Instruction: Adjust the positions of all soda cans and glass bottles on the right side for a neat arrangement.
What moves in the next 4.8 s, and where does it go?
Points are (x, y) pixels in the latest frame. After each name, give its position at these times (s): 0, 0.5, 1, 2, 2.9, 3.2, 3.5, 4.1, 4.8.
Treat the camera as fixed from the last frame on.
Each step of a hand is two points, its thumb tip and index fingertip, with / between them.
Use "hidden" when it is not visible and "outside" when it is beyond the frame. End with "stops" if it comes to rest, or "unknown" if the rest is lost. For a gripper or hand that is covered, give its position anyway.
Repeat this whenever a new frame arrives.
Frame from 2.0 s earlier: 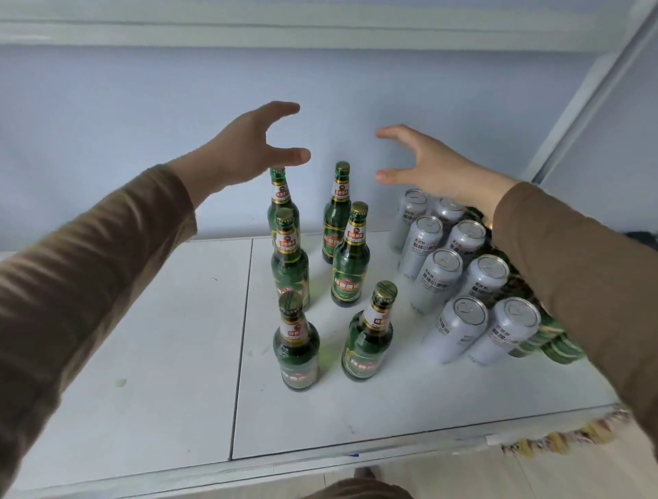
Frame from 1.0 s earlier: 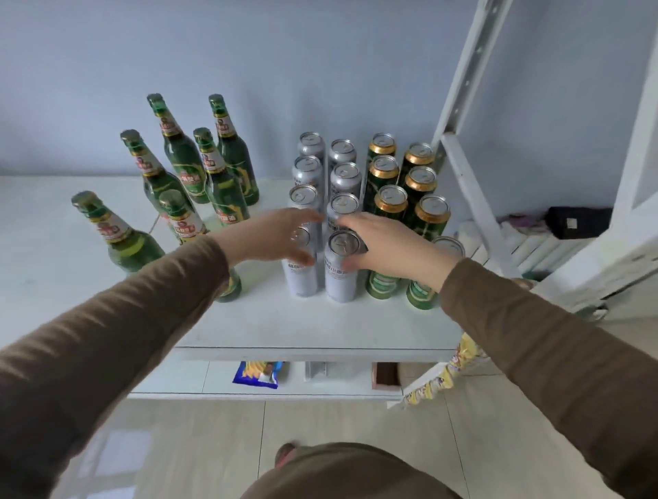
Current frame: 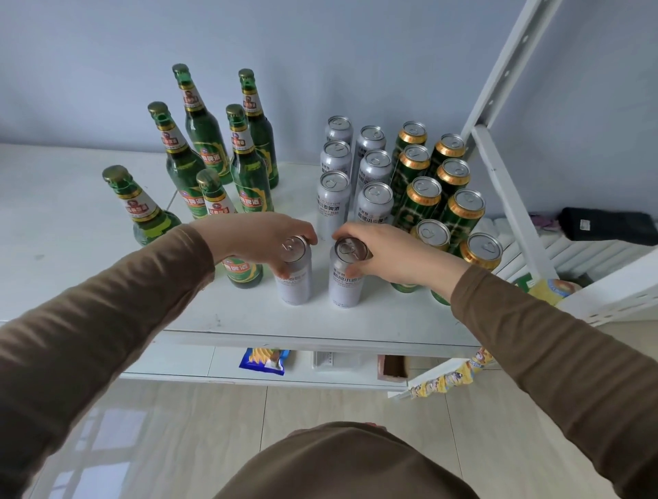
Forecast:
silver can: (332, 203) (332, 203) (324, 209) (302, 200) stops
silver can: (373, 206) (373, 206) (364, 215) (347, 206) stops
silver can: (335, 159) (335, 159) (335, 159) (335, 159) (306, 169) (301, 169) (302, 163) stops
silver can: (374, 169) (374, 169) (374, 169) (374, 169) (341, 166) (339, 167) (343, 159) stops
silver can: (338, 131) (338, 131) (338, 131) (338, 131) (338, 131) (338, 131) (338, 131) (328, 139) (296, 136)
silver can: (370, 141) (370, 141) (370, 141) (370, 141) (370, 141) (370, 141) (370, 141) (364, 148) (334, 135)
left hand: (287, 275)/(315, 241) (338, 202)/(344, 158) (330, 201)/(335, 174) (333, 158)/(338, 119) (302, 171)/(312, 149) (297, 173)/(306, 150) (309, 156)/(314, 139) (328, 139)/(331, 123) (300, 137)/(300, 119)
right hand: (344, 271)/(334, 238) (372, 199)/(376, 165) (356, 207)/(357, 180) (373, 154)/(376, 132) (341, 164)/(332, 147) (336, 164)/(329, 146) (359, 120)/(354, 101) (363, 140)/(357, 123) (328, 131)/(329, 116)

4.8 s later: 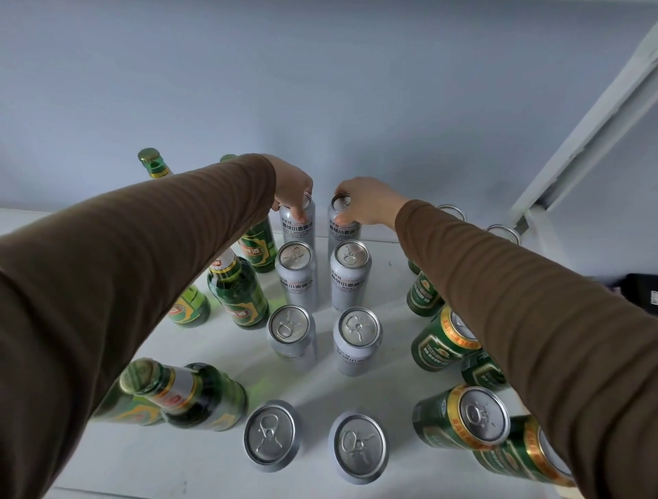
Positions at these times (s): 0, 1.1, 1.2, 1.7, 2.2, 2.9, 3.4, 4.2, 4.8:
green and gold can: (460, 418) (460, 418) (460, 418) (457, 426) (428, 456) stops
green and gold can: (526, 451) (526, 451) (526, 451) (523, 450) (503, 465) (509, 457) stops
green and gold can: (446, 339) (446, 339) (446, 339) (446, 339) (446, 339) (455, 350) (433, 347) (420, 358) (420, 358)
green and gold can: (483, 370) (483, 370) (483, 370) (483, 370) (483, 370) (517, 369) (488, 363) (481, 365) (481, 365)
green and gold can: (500, 291) (500, 291) (500, 291) (500, 291) (500, 291) (500, 291) (500, 291) (500, 291) (481, 299)
left hand: (302, 223)/(304, 196) (448, 383)/(473, 288) (470, 424)/(499, 331) (484, 467)/(494, 402) outside/(463, 422) (482, 361)/(494, 296) (454, 364)/(458, 309) (476, 287)/(462, 234) (444, 292)/(430, 254)
right hand: (337, 218)/(339, 194) (524, 397)/(527, 323) (547, 440)/(548, 362) (527, 473)/(537, 414) (530, 486)/(499, 419) (526, 373)/(549, 326) (498, 369)/(510, 321) (511, 289)/(539, 266) (482, 296)/(487, 261)

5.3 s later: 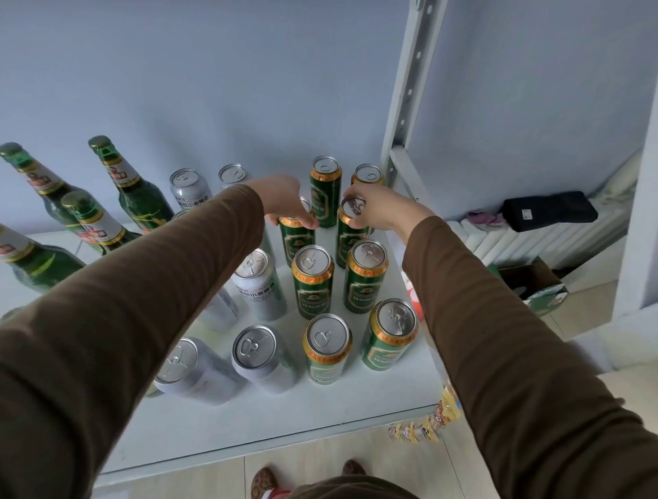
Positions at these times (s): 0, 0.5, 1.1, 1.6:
green and gold can: (325, 190) (325, 190) (296, 170) (287, 174)
green and gold can: (367, 179) (367, 179) (348, 180) (337, 186)
left hand: (317, 227)/(295, 208) (339, 175)/(326, 142) (314, 174)/(304, 160) (310, 177)/(289, 169)
right hand: (350, 223)/(345, 191) (350, 171)/(379, 152) (340, 169)/(344, 151) (333, 176)/(328, 157)

